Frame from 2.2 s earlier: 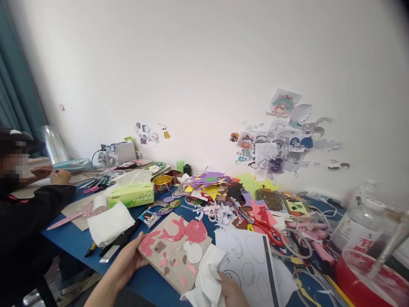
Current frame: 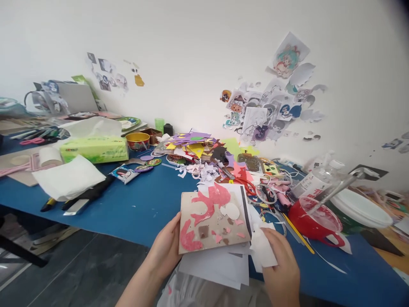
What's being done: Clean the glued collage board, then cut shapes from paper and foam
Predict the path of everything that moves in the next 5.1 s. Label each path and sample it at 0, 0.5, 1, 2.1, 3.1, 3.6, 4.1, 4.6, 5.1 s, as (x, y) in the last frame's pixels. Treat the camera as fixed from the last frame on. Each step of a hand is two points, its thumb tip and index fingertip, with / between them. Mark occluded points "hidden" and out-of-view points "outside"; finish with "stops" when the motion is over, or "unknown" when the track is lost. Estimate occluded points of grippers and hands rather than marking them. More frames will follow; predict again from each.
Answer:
cardboard collage board with pink shapes: (213, 219) (208, 222) (209, 222) (207, 224) (207, 221) (207, 222) (205, 223) (207, 224) (208, 228)
white tissue: (263, 246) (247, 238) (244, 233) (240, 222) (244, 224) (241, 221) (273, 236) (272, 239) (280, 249)
left hand: (186, 213)/(195, 208) (184, 214)/(191, 211) (184, 213)/(188, 211) (184, 214)/(189, 213) (187, 216)/(190, 214) (189, 217)/(190, 213) (188, 216)/(189, 214) (188, 211)/(185, 211) (184, 205)/(194, 208)
right hand: (262, 243)/(256, 233) (244, 253)/(243, 232) (247, 248)/(238, 236) (250, 228)/(235, 222) (250, 226)/(238, 221) (248, 229)/(232, 226) (281, 221)/(277, 214) (281, 247)/(269, 242) (288, 244)/(281, 236)

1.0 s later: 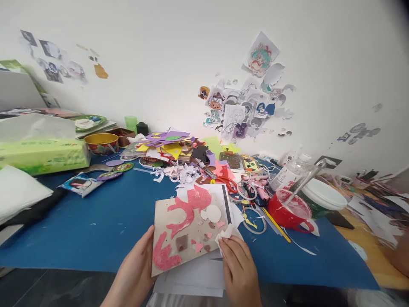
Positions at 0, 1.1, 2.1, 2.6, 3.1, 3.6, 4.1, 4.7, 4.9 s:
cardboard collage board with pink shapes: (190, 229) (188, 231) (189, 228) (189, 230) (188, 231) (190, 233) (190, 238) (178, 233) (177, 231)
white tissue: (225, 237) (221, 225) (225, 227) (222, 225) (254, 234) (254, 237) (261, 245) (178, 295) (154, 278)
left hand: (158, 225)/(165, 221) (159, 226)/(166, 222) (161, 228)/(168, 223) (164, 229)/(167, 223) (162, 229)/(166, 224) (161, 223)/(162, 222) (157, 216)/(172, 217) (134, 229)/(164, 216) (137, 231)/(162, 217)
right hand: (229, 252)/(219, 241) (231, 230)/(216, 227) (232, 228)/(220, 224) (229, 232)/(213, 231) (261, 218)/(257, 211) (262, 243)/(251, 240) (268, 240)/(261, 232) (194, 288)/(184, 277) (167, 281)/(155, 273)

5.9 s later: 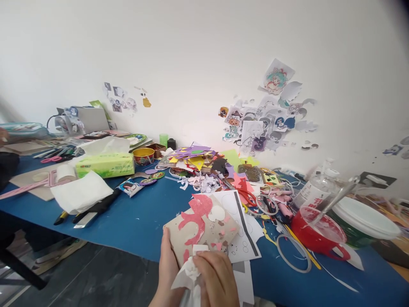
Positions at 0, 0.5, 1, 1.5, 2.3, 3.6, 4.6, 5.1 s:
cardboard collage board with pink shapes: (201, 232) (202, 232) (202, 231) (201, 231) (201, 230) (199, 239) stops
white tissue: (190, 273) (184, 263) (199, 265) (195, 269) (191, 262) (253, 248) (197, 235) (191, 242)
left hand: (173, 226)/(190, 220) (174, 224)/(188, 224) (174, 224)/(190, 221) (174, 225)/(188, 225) (173, 230)/(192, 225) (166, 227)/(181, 221) (174, 226)/(186, 224) (173, 228)/(187, 224)
right hand: (202, 277)/(189, 261) (185, 288)/(179, 265) (220, 264)/(206, 244) (200, 294)/(191, 271) (196, 271)/(183, 263) (260, 259)/(250, 247) (204, 237)/(199, 250) (197, 244)/(193, 259)

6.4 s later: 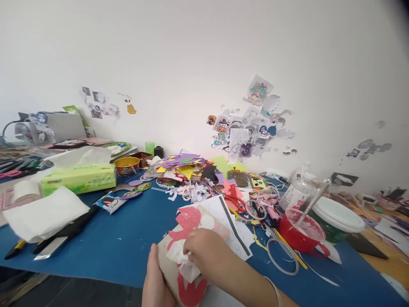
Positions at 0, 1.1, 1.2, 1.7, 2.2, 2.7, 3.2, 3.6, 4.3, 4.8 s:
white tissue: (183, 258) (179, 250) (178, 250) (179, 225) (169, 237) (170, 229) (165, 246) (185, 212) (178, 228) (192, 226)
right hand: (188, 250)/(184, 261) (190, 279)/(187, 277) (192, 274)/(187, 275) (193, 222)/(182, 223) (180, 239)/(176, 253) (183, 227)/(168, 229) (176, 251)/(163, 261) (195, 214)/(185, 209) (190, 237)/(181, 246) (202, 229)/(193, 234)

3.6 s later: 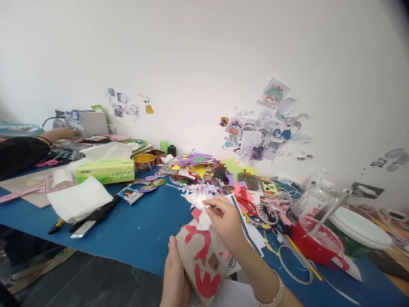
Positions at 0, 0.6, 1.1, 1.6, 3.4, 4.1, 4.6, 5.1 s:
white tissue: (200, 207) (191, 222) (205, 221) (207, 230) hidden (192, 222) (190, 234) (206, 242)
right hand: (209, 210)/(200, 204) (202, 232)/(193, 240) (214, 226)/(205, 229) (214, 232)/(204, 235) unknown

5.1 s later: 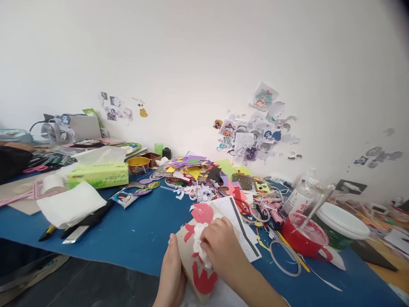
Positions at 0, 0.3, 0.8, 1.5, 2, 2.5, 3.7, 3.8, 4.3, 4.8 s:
white tissue: (201, 241) (198, 242) (209, 230) (207, 208) (198, 216) (207, 202) (197, 206) (194, 206) (204, 199) (206, 193)
left hand: (176, 234)/(186, 231) (174, 236)/(183, 231) (174, 235)/(184, 230) (178, 233)/(184, 231) (178, 234)/(185, 233) (179, 233)/(184, 230) (180, 228)/(186, 224) stops
right hand: (205, 241)/(202, 247) (203, 253)/(198, 260) (214, 233)/(211, 239) (212, 212)/(208, 217) (207, 222)/(200, 226) (211, 203)/(208, 205) (198, 215)/(195, 218) (197, 215)/(194, 219) (207, 200)/(204, 204) (208, 193)/(206, 195)

